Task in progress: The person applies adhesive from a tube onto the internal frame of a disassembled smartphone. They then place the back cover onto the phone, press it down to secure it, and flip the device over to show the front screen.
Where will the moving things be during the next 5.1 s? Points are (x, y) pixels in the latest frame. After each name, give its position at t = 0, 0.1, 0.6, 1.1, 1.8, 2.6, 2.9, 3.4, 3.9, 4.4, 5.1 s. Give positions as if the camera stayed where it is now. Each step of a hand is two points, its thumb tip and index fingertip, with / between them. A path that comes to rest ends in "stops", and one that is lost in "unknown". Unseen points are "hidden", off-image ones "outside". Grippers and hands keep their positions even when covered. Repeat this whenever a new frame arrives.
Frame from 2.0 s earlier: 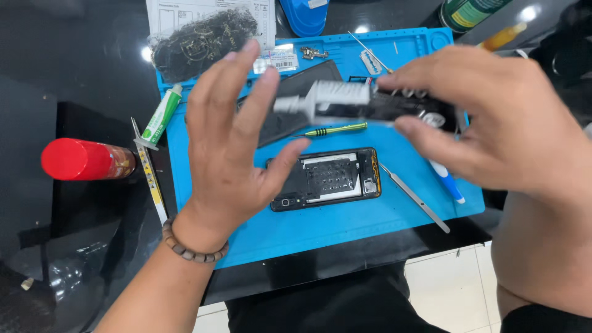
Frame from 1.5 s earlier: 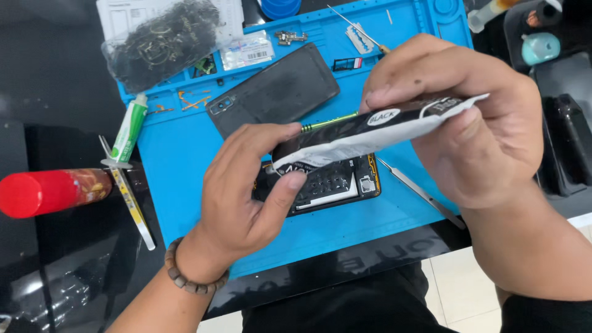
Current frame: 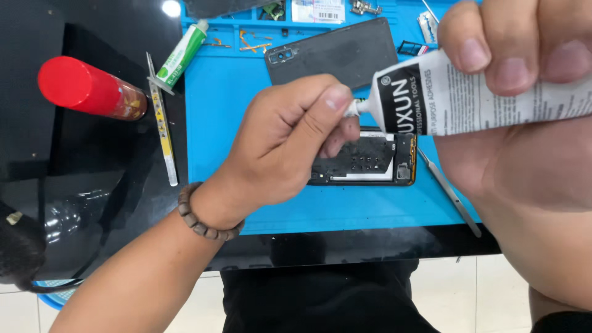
black and white adhesive tube: (495, 93) (477, 64) (465, 93) (500, 64) (564, 84) outside outside outside (335, 85) (324, 91) (323, 92)
small white needle cap: (350, 108) (315, 92) (337, 114) (342, 105) (368, 131) (353, 138) (350, 141) (283, 56) (235, 16) (236, 20) (234, 23)
left hand: (337, 95)/(349, 136) (323, 101)/(333, 82) (324, 100)/(332, 139) (353, 113)/(356, 92) (365, 131)/(357, 168) (366, 139)/(385, 136) (358, 143)/(379, 125) (291, 63)/(310, 45) (237, 20)/(257, 5) (239, 25)/(259, 15) (237, 28)/(260, 28)
right hand: (590, 44)/(573, 80) (563, 32)/(545, 76) (531, 50)/(530, 86) outside/(591, 33) outside unknown

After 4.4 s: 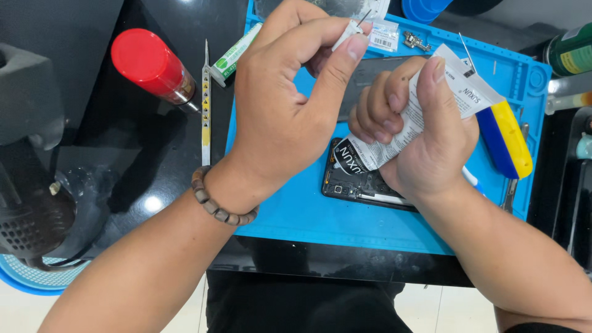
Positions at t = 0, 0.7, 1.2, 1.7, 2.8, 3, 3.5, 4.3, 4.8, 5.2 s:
black and white adhesive tube: (413, 116) (410, 117) (402, 110) (405, 108) (411, 81) (416, 78) (420, 84) (433, 84) (450, 91) (460, 93)
small white needle cap: (349, 33) (349, 36) (350, 40) (351, 45) (355, 47) (356, 47) (359, 49) (362, 51) (367, 54) (369, 55)
left hand: (356, 40)/(368, 33) (357, 42)/(367, 45) (356, 47)/(368, 50) (359, 52)/(372, 55) (356, 57)/(375, 56) (361, 56)/(372, 63) (363, 58)/(368, 66) (370, 59)/(374, 62) (378, 63)/(375, 70) (381, 63)/(379, 65)
right hand: (434, 62)/(396, 108) (431, 66)/(393, 112) (423, 55)/(389, 103) (426, 49)/(395, 99) (439, 20)/(401, 70) (446, 18)/(407, 67) (448, 18)/(412, 67) (461, 25)/(423, 67) (487, 31)/(441, 80) (497, 33)/(450, 79)

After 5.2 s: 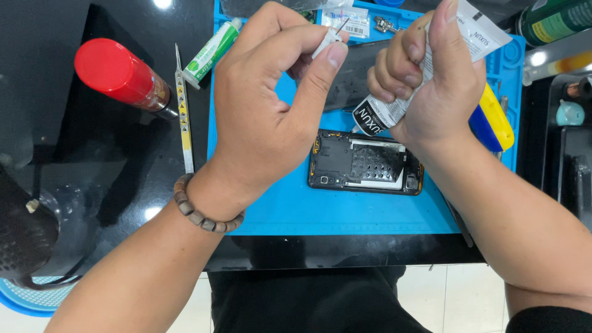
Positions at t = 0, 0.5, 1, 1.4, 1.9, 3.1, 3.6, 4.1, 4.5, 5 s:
black and white adhesive tube: (426, 70) (447, 73) (469, 78) (484, 83) (508, 89) (521, 98) (527, 109) (523, 115) (533, 120) (522, 126)
small white needle cap: (327, 42) (329, 44) (332, 46) (336, 48) (338, 50) (339, 52) stops
left hand: (338, 47)/(340, 51) (339, 51)/(344, 46) (341, 54)/(346, 45) (344, 52)/(348, 52) (345, 56)/(349, 51) (347, 56)/(350, 51) (350, 60)/(352, 57) stops
right hand: (451, 7)/(416, 58) (475, 13)/(438, 61) (499, 23)/(458, 66) (520, 31)/(475, 70) (549, 41)/(497, 77) (566, 54)/(510, 90) (577, 63)/(517, 101) (569, 69)/(512, 106) (576, 76)/(519, 112) (565, 82)/(509, 118)

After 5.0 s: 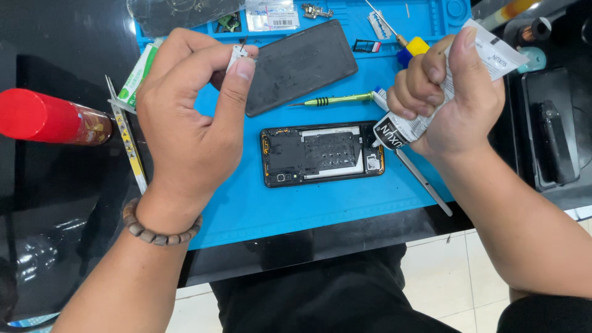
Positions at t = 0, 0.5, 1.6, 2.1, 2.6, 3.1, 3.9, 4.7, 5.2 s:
black and white adhesive tube: (448, 88) (460, 75) (455, 92) (466, 97) (462, 114) (448, 118) (445, 97) (445, 67) (430, 62)
small white needle cap: (237, 56) (241, 58) (248, 63) (249, 62) (250, 64) stops
left hand: (242, 58)/(255, 56) (247, 59)/(257, 58) (253, 64)/(261, 61) (255, 65)/(263, 62) (257, 66)/(263, 63) (257, 68)/(264, 62) (259, 69)/(264, 64) stops
right hand: (471, 34)/(437, 82) (490, 23)/(451, 70) (480, 43)/(443, 88) (494, 49)/(456, 94) (482, 68)/(452, 113) (469, 71)/(437, 115) (470, 48)/(435, 93) (469, 18)/(436, 59) (447, 13)/(420, 52)

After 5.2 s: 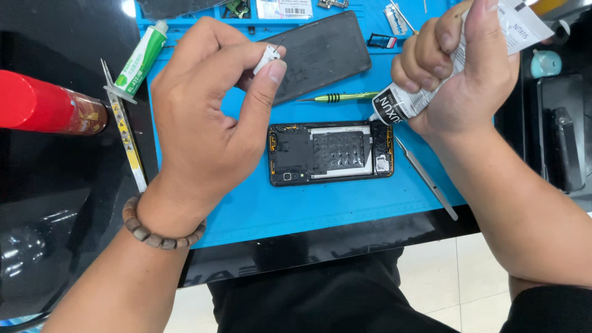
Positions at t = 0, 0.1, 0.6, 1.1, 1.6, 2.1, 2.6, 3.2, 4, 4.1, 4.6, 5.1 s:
black and white adhesive tube: (458, 61) (453, 60) (420, 56) (384, 56) (357, 61) (357, 74) (363, 97) (371, 107) (385, 82) (384, 90) (397, 99) (402, 74)
left hand: (274, 61)/(279, 57) (273, 62)/(278, 59) (271, 64)/(276, 64) (271, 67)/(276, 66) (267, 65)/(271, 69) (266, 65)/(271, 65) (270, 66)/(273, 69) (271, 69)/(276, 67) stops
right hand: (485, 8)/(446, 49) (478, 8)/(442, 48) outside/(413, 46) outside/(376, 43) outside/(349, 44) (364, 6)/(346, 63) (369, 40)/(353, 92) (377, 52)/(362, 102) (401, 28)/(377, 76) (397, 35)/(374, 85) (414, 44)/(389, 94) (421, 16)/(394, 67)

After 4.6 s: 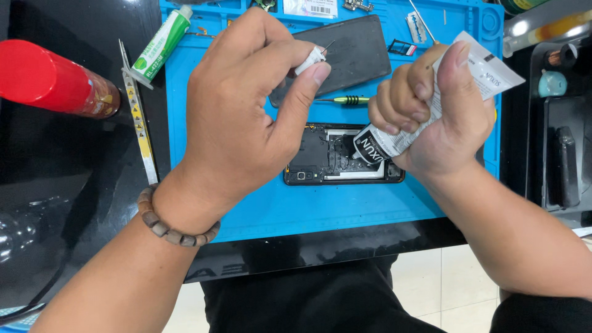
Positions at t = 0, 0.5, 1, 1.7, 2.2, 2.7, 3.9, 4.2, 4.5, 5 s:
black and white adhesive tube: (433, 105) (439, 80) (437, 111) (455, 87) (456, 113) (459, 118) (472, 95) (473, 112) (478, 90) (437, 82)
right hand: (462, 51)/(422, 100) (472, 24)/(428, 73) (461, 62)/(425, 108) (492, 32)/(443, 80) (487, 62)/(444, 111) (489, 67)/(448, 115) (512, 44)/(460, 89) (505, 66)/(460, 110) (515, 43)/(466, 87) (470, 24)/(424, 72)

